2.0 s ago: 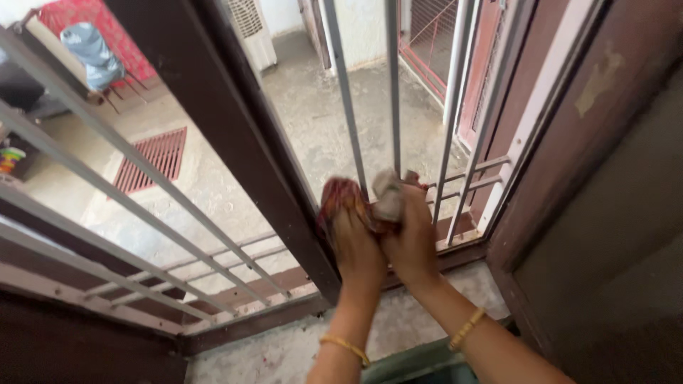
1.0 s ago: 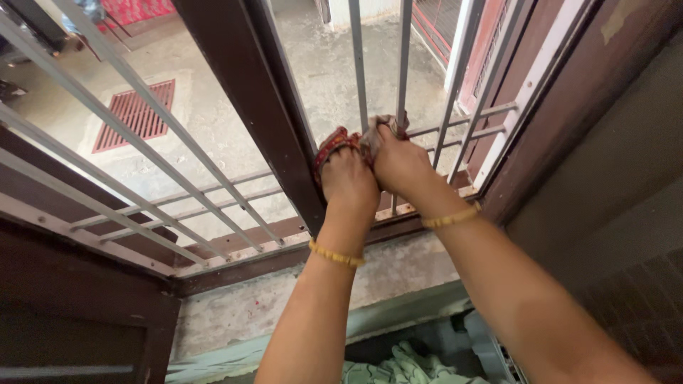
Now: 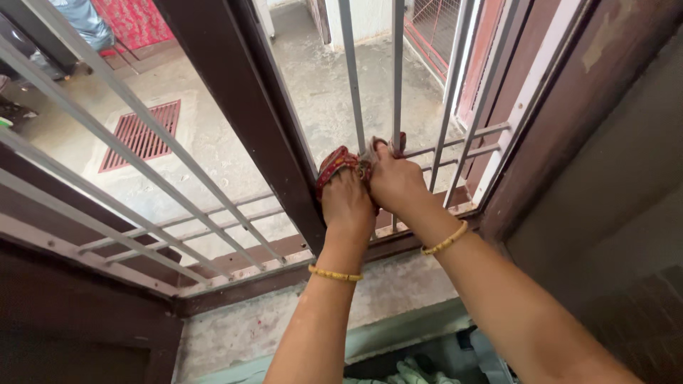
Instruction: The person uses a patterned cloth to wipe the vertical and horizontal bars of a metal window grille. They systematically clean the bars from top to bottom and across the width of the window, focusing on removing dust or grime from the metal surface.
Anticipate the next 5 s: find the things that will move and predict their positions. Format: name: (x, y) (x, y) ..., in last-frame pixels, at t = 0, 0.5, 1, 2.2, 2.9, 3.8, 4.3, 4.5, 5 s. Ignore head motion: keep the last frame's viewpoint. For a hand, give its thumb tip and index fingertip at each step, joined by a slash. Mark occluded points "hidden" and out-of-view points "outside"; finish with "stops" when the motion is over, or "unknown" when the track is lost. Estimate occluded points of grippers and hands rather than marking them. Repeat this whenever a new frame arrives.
red patterned cloth: (359, 163) (451, 147) (433, 135) (483, 134) (477, 139) (470, 127) (482, 155) (464, 158) (464, 153)
left hand: (372, 202)/(354, 176) (432, 182)/(423, 156) (434, 149)/(429, 145) (477, 170)/(474, 152) (463, 161)/(457, 139) (465, 151)/(459, 132) (467, 182)/(467, 150) (458, 186)/(456, 159) (452, 174)/(449, 151)
right hand: (373, 173)/(378, 154) (460, 149)/(457, 145) (444, 138)/(451, 125) (475, 137)/(476, 132) (469, 142)/(494, 118) (480, 125)/(485, 119) (483, 150)/(507, 125) (466, 158)/(481, 139) (476, 154)/(504, 131)

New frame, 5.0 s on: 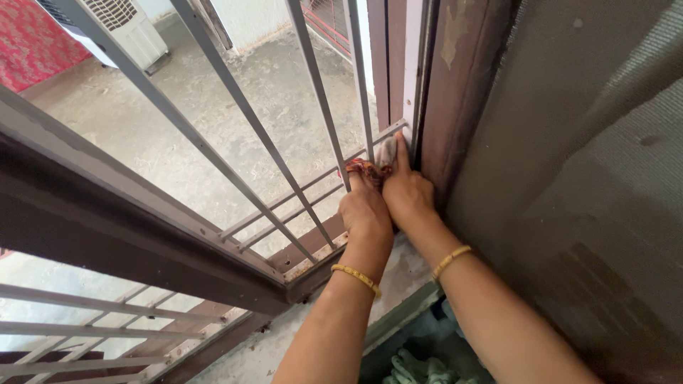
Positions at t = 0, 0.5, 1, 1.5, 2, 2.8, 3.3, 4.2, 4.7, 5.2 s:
red patterned cloth: (374, 169) (369, 172) (365, 162) (366, 163) (349, 188) (339, 185) (338, 190) (300, 214) (300, 215) (309, 211)
left hand: (367, 193)/(360, 168) (365, 198)/(357, 169) (361, 187)/(353, 166) (364, 186)/(353, 165) (353, 211)/(338, 190) (342, 210)/(335, 204) (333, 210)/(324, 195) (321, 233)/(282, 214) (314, 242)/(297, 219) (315, 235)/(305, 220)
right hand: (385, 167)/(407, 136) (366, 187)/(369, 157) (373, 170)/(381, 142) (375, 161)/(383, 141) (365, 190)/(363, 176) (356, 191)/(359, 163) (360, 199)/(360, 170) (340, 210)/(331, 189) (317, 219)/(312, 198) (326, 224)/(320, 196)

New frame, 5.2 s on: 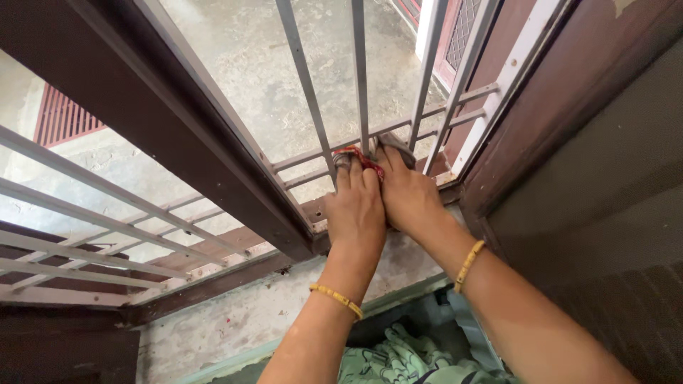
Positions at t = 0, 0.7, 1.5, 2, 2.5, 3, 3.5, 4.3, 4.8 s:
red patterned cloth: (368, 159) (341, 184) (312, 206) (157, 237) (195, 175) (192, 175) (190, 177) (181, 188) (186, 191)
left hand: (372, 186)/(365, 167) (355, 219)/(334, 186) (323, 235)/(295, 206) (165, 248)/(112, 227) (190, 210)/(166, 184) (195, 214)/(178, 188) (202, 203)/(179, 180) (195, 227)/(162, 195) (193, 230)/(163, 197)
right hand: (381, 177)/(380, 145) (357, 204)/(357, 175) (333, 211)/(327, 195) (202, 239)/(192, 219) (203, 194)/(211, 186) (204, 208)/(216, 194) (193, 193)/(201, 186) (201, 225)/(186, 187) (204, 218)/(204, 190)

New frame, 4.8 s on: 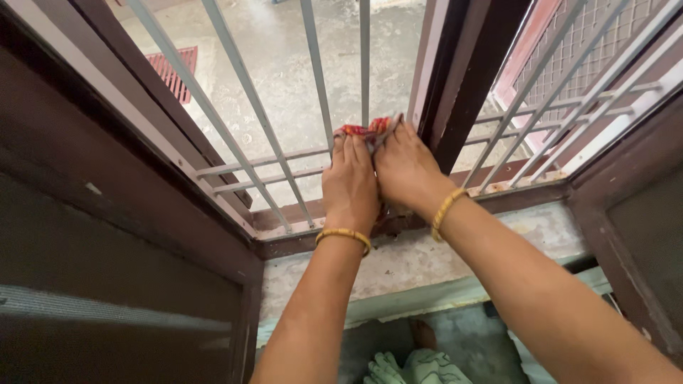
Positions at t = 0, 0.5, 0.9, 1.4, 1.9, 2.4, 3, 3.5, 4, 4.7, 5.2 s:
red patterned cloth: (368, 130) (368, 123) (371, 126) (373, 132) (353, 145) (338, 129) (336, 136) (330, 117) (335, 126) (332, 116) (297, 145)
left hand: (365, 167)/(353, 131) (367, 166)/(352, 128) (367, 162)/(353, 128) (369, 167)/(355, 135) (356, 172)/(329, 147) (331, 146)/(323, 134) (336, 169)/(324, 144) (327, 139)/(321, 122) (332, 155)/(324, 130) (330, 150)/(323, 125) (291, 178)/(279, 154)
right hand: (377, 158)/(378, 134) (378, 155)/(376, 127) (380, 157)/(382, 126) (379, 165)/(381, 135) (374, 169)/(370, 135) (352, 169)/(356, 141) (353, 162)/(354, 143) (352, 144)/(354, 126) (353, 152)/(355, 134) (349, 149)/(351, 131) (313, 174)/(315, 162)

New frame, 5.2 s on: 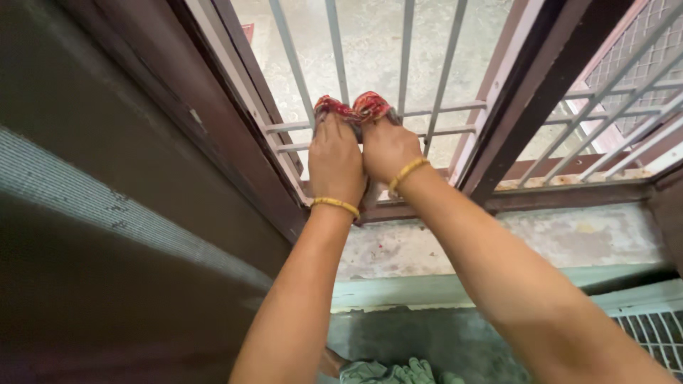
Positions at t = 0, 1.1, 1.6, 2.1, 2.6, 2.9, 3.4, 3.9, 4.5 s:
red patterned cloth: (356, 110) (312, 113) (316, 147) (318, 136) (323, 151) (346, 139) (357, 138) (376, 158) (391, 139)
left hand: (348, 140)/(340, 115) (308, 136)/(295, 108) (317, 171)/(302, 142) (315, 146)/(307, 135) (325, 174)/(312, 147) (348, 168)/(339, 145) (348, 173)/(340, 145) (372, 185)/(364, 161) (380, 162)/(383, 143)
right hand: (367, 141)/(369, 131) (323, 134)/(326, 128) (333, 174)/(329, 162) (331, 156)/(334, 155) (338, 169)/(332, 151) (359, 167)/(362, 162) (367, 168)/(372, 163) (387, 184)/(394, 176) (395, 153)/(398, 143)

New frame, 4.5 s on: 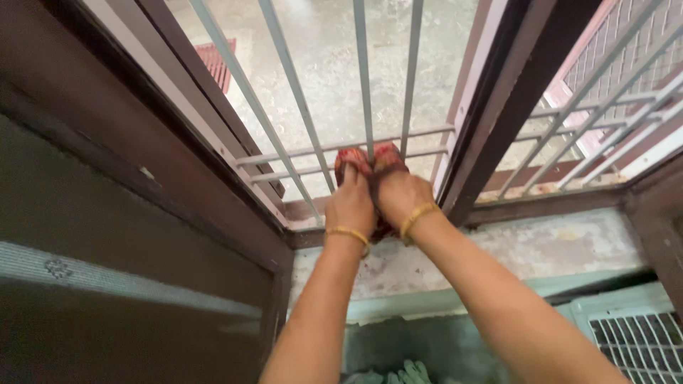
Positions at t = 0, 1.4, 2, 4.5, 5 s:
red patterned cloth: (370, 163) (409, 154) (450, 138) outside outside
left hand: (361, 189)/(362, 168) (395, 175)/(394, 157) (424, 166)/(429, 142) outside outside
right hand: (376, 178)/(379, 166) (412, 175)/(416, 170) (435, 151)/(443, 142) outside outside

